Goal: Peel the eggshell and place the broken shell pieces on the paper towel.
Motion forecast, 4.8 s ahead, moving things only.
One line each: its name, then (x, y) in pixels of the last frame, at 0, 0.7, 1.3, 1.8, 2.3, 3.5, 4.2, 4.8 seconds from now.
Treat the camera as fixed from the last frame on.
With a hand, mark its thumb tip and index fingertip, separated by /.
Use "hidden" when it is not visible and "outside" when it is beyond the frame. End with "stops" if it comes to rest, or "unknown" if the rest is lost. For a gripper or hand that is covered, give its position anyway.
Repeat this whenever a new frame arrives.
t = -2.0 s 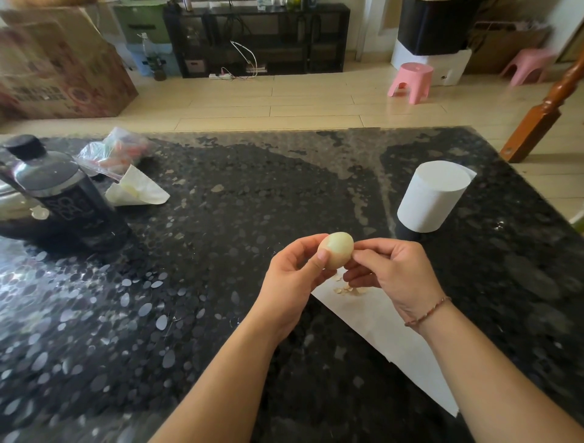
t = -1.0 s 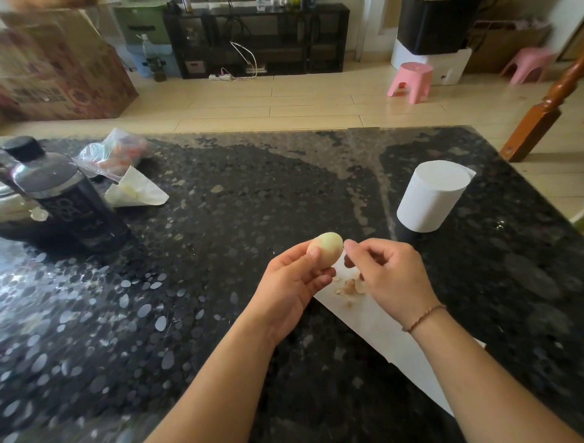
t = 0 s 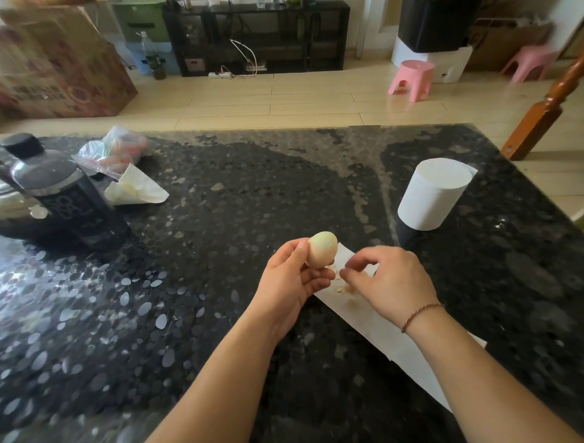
boiled egg: (321, 249) (334, 251) (330, 247) (323, 248) (325, 253) (323, 256) (324, 252) (333, 256)
left hand: (304, 242)/(323, 244) (324, 249)/(329, 242) (320, 245)/(331, 242) (306, 236)/(334, 250) (310, 237)/(332, 254) (309, 236)/(339, 266) (310, 246)/(330, 247) (335, 260)/(331, 247)
right hand: (340, 264)/(347, 271) (352, 252)/(345, 268) (354, 252)/(351, 267) (337, 247)/(334, 228) (330, 260)/(338, 250) (331, 260)/(335, 251) (339, 250)/(341, 258) (349, 251)/(347, 256)

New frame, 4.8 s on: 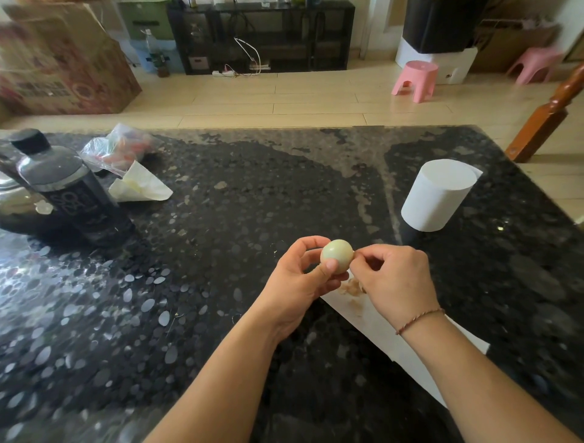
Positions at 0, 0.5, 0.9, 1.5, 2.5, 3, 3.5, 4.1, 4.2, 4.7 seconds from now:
boiled egg: (337, 256) (337, 255) (325, 252) (330, 252) (330, 256) (336, 255) (336, 255) (319, 247) (319, 247) (328, 252)
left hand: (339, 259)/(335, 247) (333, 257)/(337, 245) (308, 243)/(337, 250) (312, 245)/(338, 245) (312, 245)/(340, 252) (332, 250)/(348, 252) (322, 246)/(342, 256) (300, 240)/(332, 251) (301, 239)/(331, 250) (311, 244)/(340, 254)
right hand: (353, 251)/(350, 256) (354, 255)/(351, 260) (347, 252)/(351, 271) (347, 258)/(339, 251) (359, 258)/(349, 259) (346, 250)/(344, 253) (357, 258)/(349, 253) (338, 264)/(340, 261) (343, 258)/(342, 259) (342, 255)/(343, 254)

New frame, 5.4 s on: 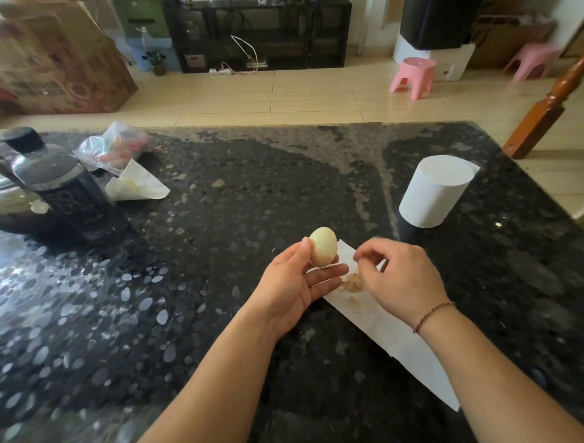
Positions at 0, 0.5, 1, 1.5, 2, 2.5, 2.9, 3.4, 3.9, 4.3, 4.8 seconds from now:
boiled egg: (322, 247) (305, 271) (300, 257) (301, 265) (289, 291) (302, 236) (303, 238) (305, 240) (309, 242) (313, 244) (315, 243)
left hand: (308, 239)/(331, 248) (252, 220)/(266, 230) (277, 238)/(288, 253) (283, 245)/(284, 263) (267, 237)/(273, 244) (291, 236)/(305, 227) (310, 249)/(305, 229) (304, 245)/(307, 226) (299, 239)/(315, 231) (315, 252)/(319, 230) (314, 250)/(318, 228)
right hand: (358, 256)/(354, 254) (291, 289)/(294, 256) (282, 275)/(297, 245) (282, 277)/(291, 253) (270, 289)/(294, 290) (309, 241)/(317, 232) (313, 243)/(317, 238) (332, 240)/(323, 242) (346, 251)/(350, 249) (332, 246)/(327, 248) (335, 244)/(328, 245)

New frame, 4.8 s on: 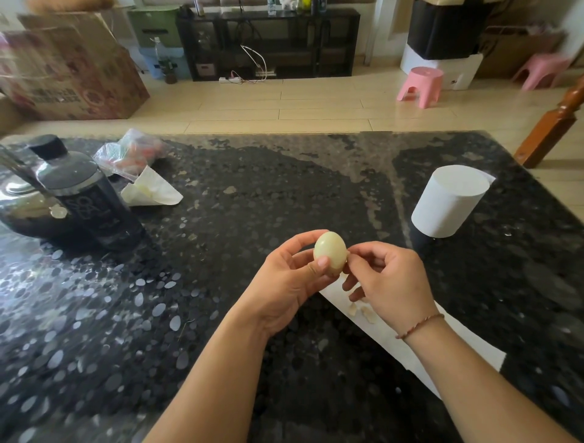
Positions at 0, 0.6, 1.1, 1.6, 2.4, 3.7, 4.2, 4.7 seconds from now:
left hand: (330, 260)/(333, 237) (340, 267)/(340, 242) (326, 250)/(332, 238) (341, 257)/(338, 242) (319, 251)/(337, 237) (320, 246)/(344, 251) (311, 257)/(328, 240) (342, 267)/(328, 235)
right hand: (350, 254)/(342, 254) (352, 264)/(343, 255) (368, 253)/(353, 263) (346, 248)/(342, 260) (364, 254)/(354, 265) (336, 263)/(341, 264) (362, 253)/(364, 242) (341, 253)/(337, 272)

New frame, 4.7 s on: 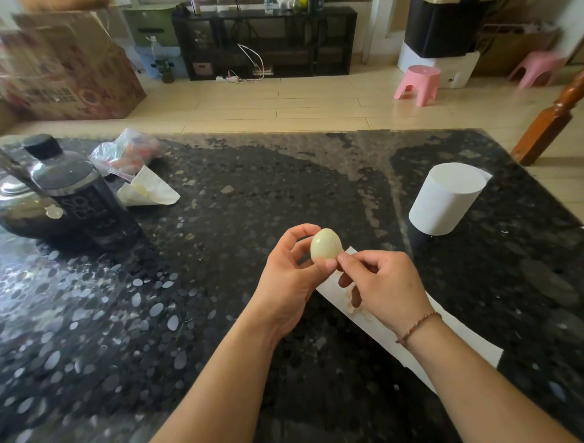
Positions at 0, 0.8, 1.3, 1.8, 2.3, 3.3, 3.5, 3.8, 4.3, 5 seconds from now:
boiled egg: (327, 248) (320, 243) (326, 241) (332, 250) (333, 255) (331, 252) (331, 252) (336, 247) (327, 243) (341, 248)
left hand: (339, 265)/(325, 233) (320, 245)/(324, 225) (321, 247)/(329, 231) (332, 254)/(333, 231) (332, 261)/(338, 238) (327, 251)/(340, 240) (330, 251)/(337, 235) (337, 253)/(340, 231) (330, 247)/(334, 227) (356, 263)/(334, 237)
right hand: (339, 251)/(334, 271) (365, 242)/(364, 270) (339, 249)/(341, 238) (339, 255)/(338, 244) (332, 264)/(344, 262) (365, 253)/(363, 256) (363, 256)/(368, 262) (336, 268)/(351, 256) (349, 259)/(355, 256) (347, 259)/(356, 247)

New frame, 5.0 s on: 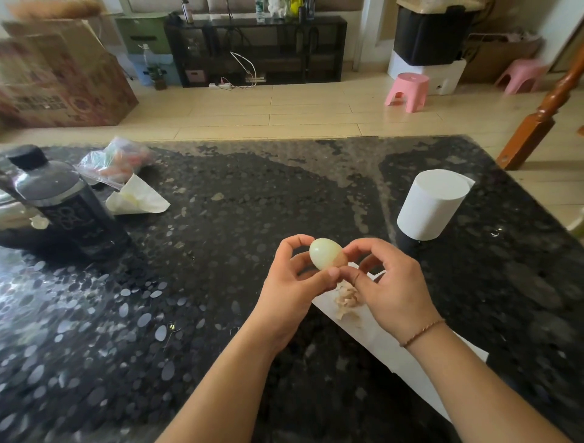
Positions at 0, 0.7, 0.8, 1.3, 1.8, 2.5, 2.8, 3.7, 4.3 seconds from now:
boiled egg: (328, 255) (316, 255) (313, 257) (321, 263) (314, 261) (318, 258) (313, 251) (346, 258) (336, 253)
left hand: (343, 270)/(321, 244) (324, 260)/(315, 245) (323, 261)/(309, 247) (335, 260)/(332, 252) (316, 251)/(320, 248) (338, 269)/(318, 245) (320, 249)/(308, 236) (354, 272)/(340, 243) (327, 258)/(332, 236)
right hand: (334, 266)/(342, 255) (345, 269)/(353, 267) (348, 284)/(346, 273) (324, 268)/(334, 260) (344, 270)/(355, 267) (339, 255)/(342, 265) (347, 267)/(362, 281) (361, 239)/(349, 242) (354, 244)/(350, 241)

